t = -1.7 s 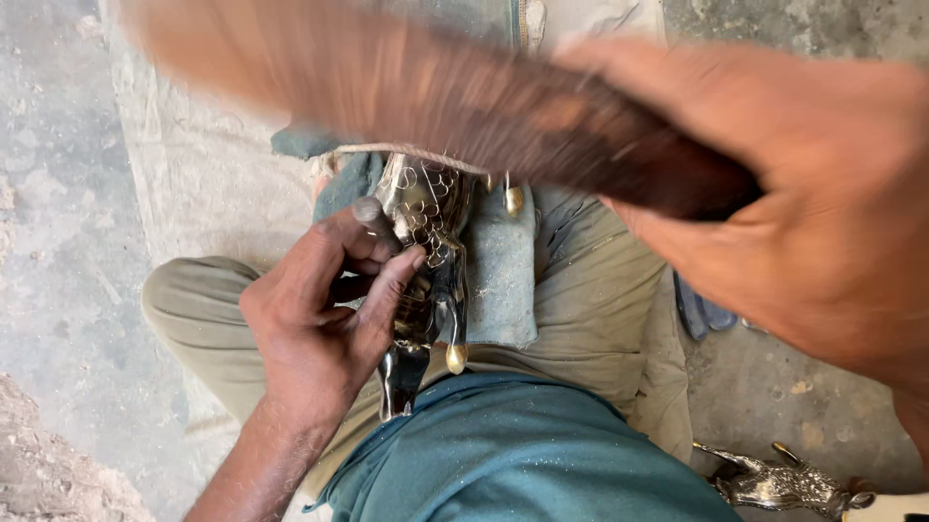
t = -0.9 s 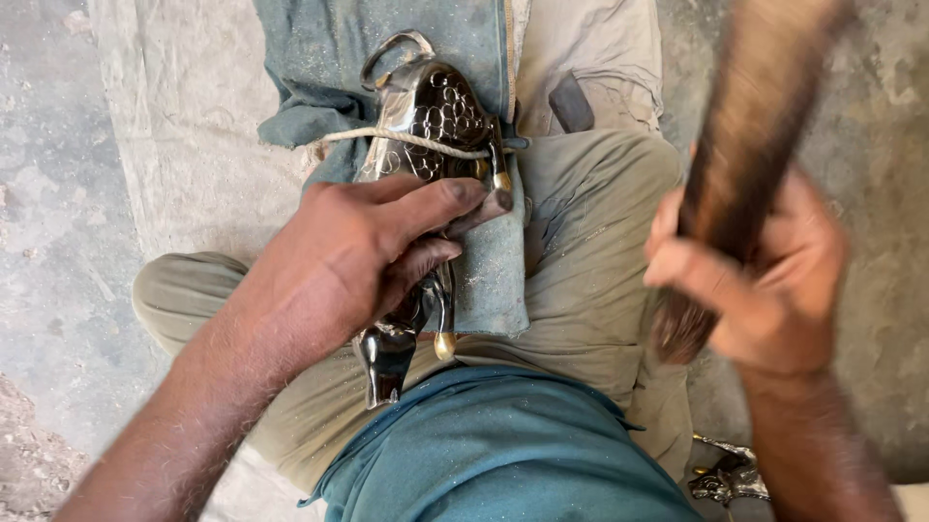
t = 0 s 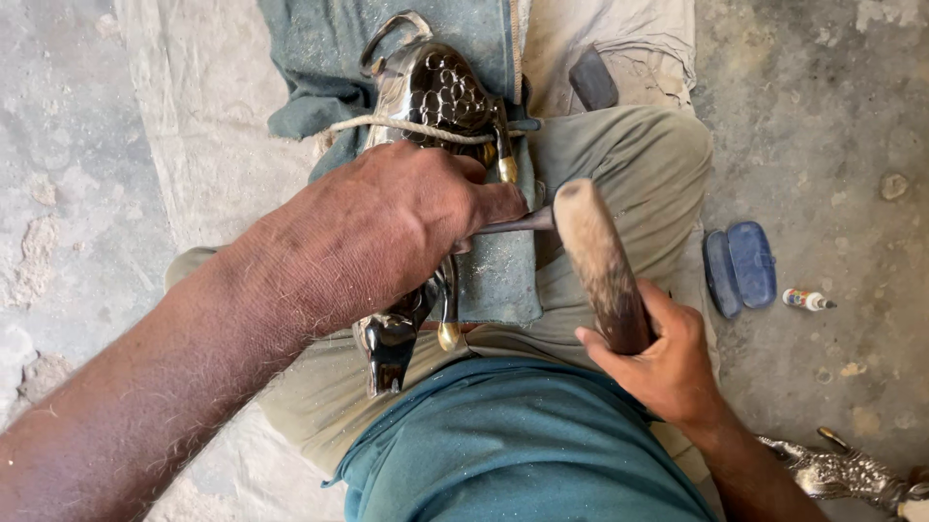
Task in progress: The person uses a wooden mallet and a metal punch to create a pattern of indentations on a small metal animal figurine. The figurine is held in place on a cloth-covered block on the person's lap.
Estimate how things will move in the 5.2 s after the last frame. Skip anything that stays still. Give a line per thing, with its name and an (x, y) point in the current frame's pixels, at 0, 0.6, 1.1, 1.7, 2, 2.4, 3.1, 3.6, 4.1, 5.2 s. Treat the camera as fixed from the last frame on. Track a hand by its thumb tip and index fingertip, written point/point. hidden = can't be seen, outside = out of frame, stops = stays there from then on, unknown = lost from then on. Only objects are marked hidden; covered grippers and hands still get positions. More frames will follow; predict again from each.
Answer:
wooden mallet stick: (604, 273) (635, 257) (633, 294) (793, 384) (640, 249) (559, 230) (555, 230) (745, 117) outside outside
metal punch: (511, 223) (512, 231) (503, 266) (370, 166) (243, 255) (201, 252) (299, 218) (326, 206) (320, 202) (378, 178)
left hand: (458, 208)/(529, 205) (452, 207)/(507, 217) (454, 249)/(518, 255) (372, 217)/(376, 164) (264, 264)/(243, 251) (230, 272)/(199, 247) (332, 244)/(301, 211) (369, 234)/(344, 225) (379, 213)/(332, 217) (404, 218)/(371, 164)
right hand: (590, 332)/(607, 312) (564, 323)/(581, 306) (569, 319)/(600, 296) (632, 346)/(651, 344) (536, 242)/(563, 217) (502, 226)/(523, 205) (512, 228)/(526, 225) (598, 216)/(607, 183) (633, 96)/outside (663, 80)/outside

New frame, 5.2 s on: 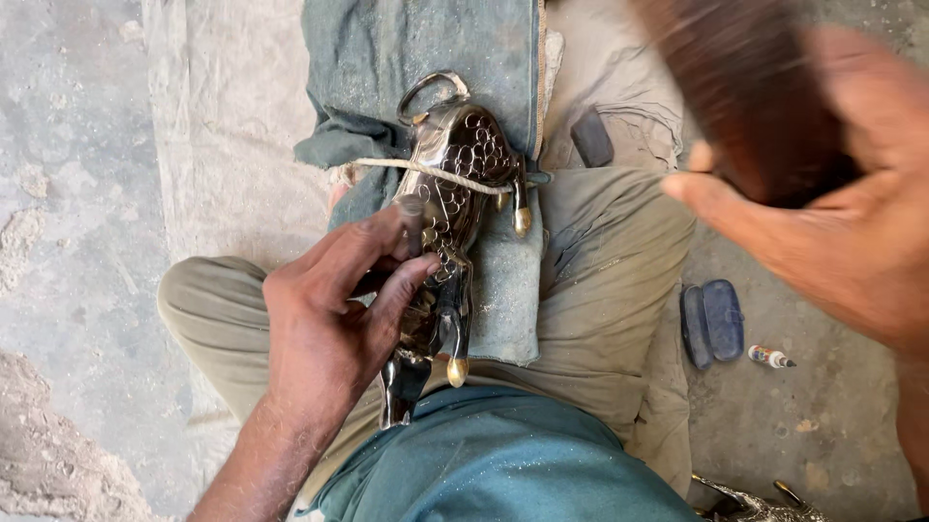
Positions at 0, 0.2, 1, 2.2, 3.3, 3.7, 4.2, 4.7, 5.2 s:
wooden mallet stick: (740, 80) (660, 137) (627, 308) (496, 133) (428, 59) (499, 126) (578, 155) (718, 207) (588, 307)
metal punch: (409, 229) (419, 233) (491, 271) (379, 224) (337, 234) (370, 214) (404, 212) (445, 227) (476, 255)
left hand: (428, 267)/(406, 217) (433, 270)/(421, 217) (449, 271)/(508, 253) (410, 267)/(374, 215) (387, 252)/(344, 241) (407, 254)/(368, 205) (422, 261)/(403, 196) (435, 273)/(450, 215) (432, 276)/(493, 230)
right hand: (671, 186)/(672, 97) (713, 242)/(725, 151) (627, 348)/(652, 295) (601, 174)/(542, 87) (520, 119)/(491, 46) (592, 160)/(547, 91) (635, 206)/(615, 118) (668, 287)/(685, 221) (575, 375)/(603, 336)

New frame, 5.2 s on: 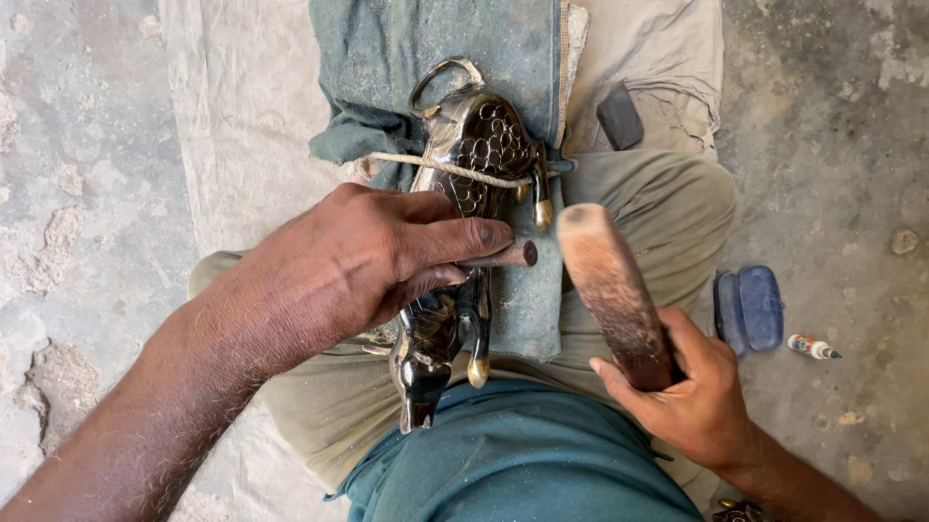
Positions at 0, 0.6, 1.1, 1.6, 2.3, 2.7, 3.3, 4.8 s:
wooden mallet stick: (617, 302) (750, 219) (695, 102) (657, 23) (744, 250) (682, 52) outside (658, 287)
metal punch: (496, 257) (475, 230) (407, 203) (375, 207) (318, 227) (340, 233) (344, 230) (503, 240)
left hand: (450, 278)/(514, 229) (451, 265)/(489, 213) (427, 255)/(407, 190) (407, 250)/(368, 200) (375, 258)/(331, 226) (398, 254)/(352, 241) (401, 252)/(359, 249) (472, 268)/(533, 215)
right hand: (603, 372)/(633, 332) (637, 317)/(657, 291) (657, 191)/(628, 122) (584, 129)/(539, 57) (551, 283)/(589, 242) (612, 215)/(624, 156) (558, 42)/outside (630, 367)/(665, 320)

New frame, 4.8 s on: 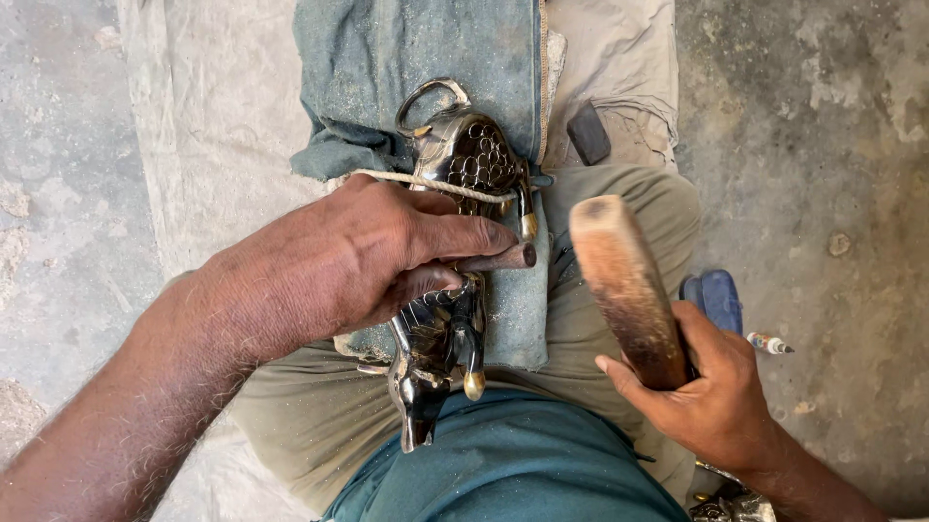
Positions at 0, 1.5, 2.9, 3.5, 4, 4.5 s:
wooden mallet stick: (631, 294) (768, 361) (644, 254) (742, 112) (515, 63) (603, 34)
metal punch: (496, 260) (495, 303) (407, 209) (396, 201) (402, 211) (439, 172)
left hand: (469, 286)/(523, 236) (432, 302)/(499, 285) (435, 232)/(414, 212) (440, 216)/(401, 214) (447, 224)/(410, 219) (467, 214)/(446, 184)
right hand: (611, 370)/(640, 325) (608, 357)/(638, 335) (610, 292)/(615, 273) (664, 228)/(682, 166) (673, 84)/(661, 13) (647, 112)/(619, 60)

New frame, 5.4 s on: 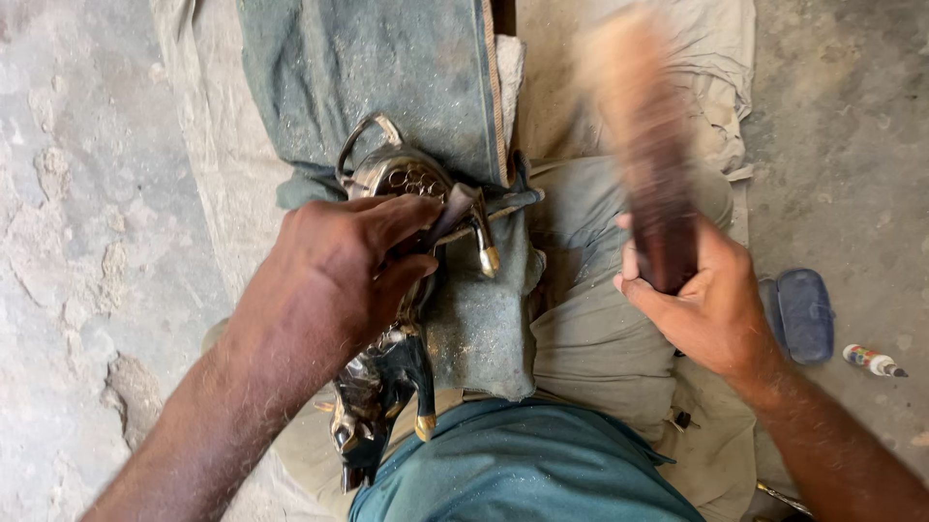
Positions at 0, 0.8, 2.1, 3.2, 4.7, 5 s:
wooden mallet stick: (649, 160) (684, 193) (410, 197) (559, 213) (593, 219) (641, 150)
metal punch: (447, 216) (352, 220) (339, 270) (438, 236) (397, 239) (371, 234)
left hand: (435, 259)/(449, 207) (390, 255)/(370, 226) (383, 277)/(347, 274) (433, 279)/(436, 225) (407, 285)/(400, 234) (393, 283)/(368, 230)
right hand: (635, 287)/(631, 234) (616, 300)/(629, 262) (612, 213)/(528, 93) (632, 267)/(630, 220) (571, 310)/(582, 278) (626, 249)/(638, 210)

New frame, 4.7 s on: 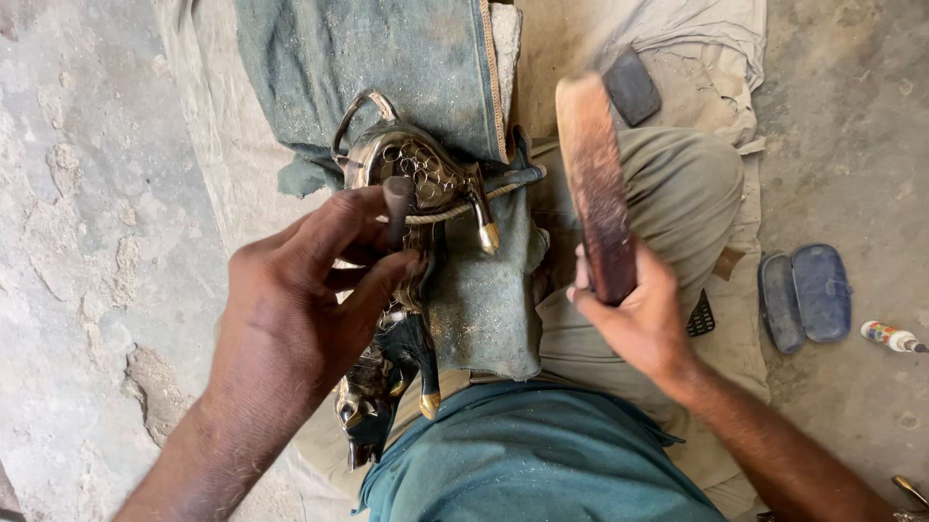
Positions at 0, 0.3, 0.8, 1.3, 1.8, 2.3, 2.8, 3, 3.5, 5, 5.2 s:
wooden mallet stick: (598, 196) (644, 119) (506, 90) (767, 71) (687, 158) (695, 180) (552, 124) (518, 126) (517, 94) (496, 135) (494, 63)
metal punch: (396, 215) (371, 211) (361, 217) (365, 219) (278, 247) (368, 245) (375, 219) (363, 208) (388, 215) (359, 245) (343, 252)
left hand: (408, 261)/(400, 209) (395, 261)/(369, 207) (393, 259)/(361, 219) (392, 268)/(368, 221) (332, 281)/(305, 257) (391, 290)/(372, 248) (398, 271)/(376, 222) (391, 265)/(369, 214) (404, 268)/(388, 215) (396, 289)/(361, 250) (395, 286)/(352, 274)
right hand: (577, 289)/(588, 256) (631, 222)/(642, 180) (642, 161)/(616, 98) (650, 138)/(661, 104) (652, 220)/(670, 139) (631, 294)/(650, 211) (631, 215)/(605, 108) (613, 199)/(569, 98) (627, 186)/(583, 96) (609, 171)/(545, 95) (566, 169)/(515, 102)

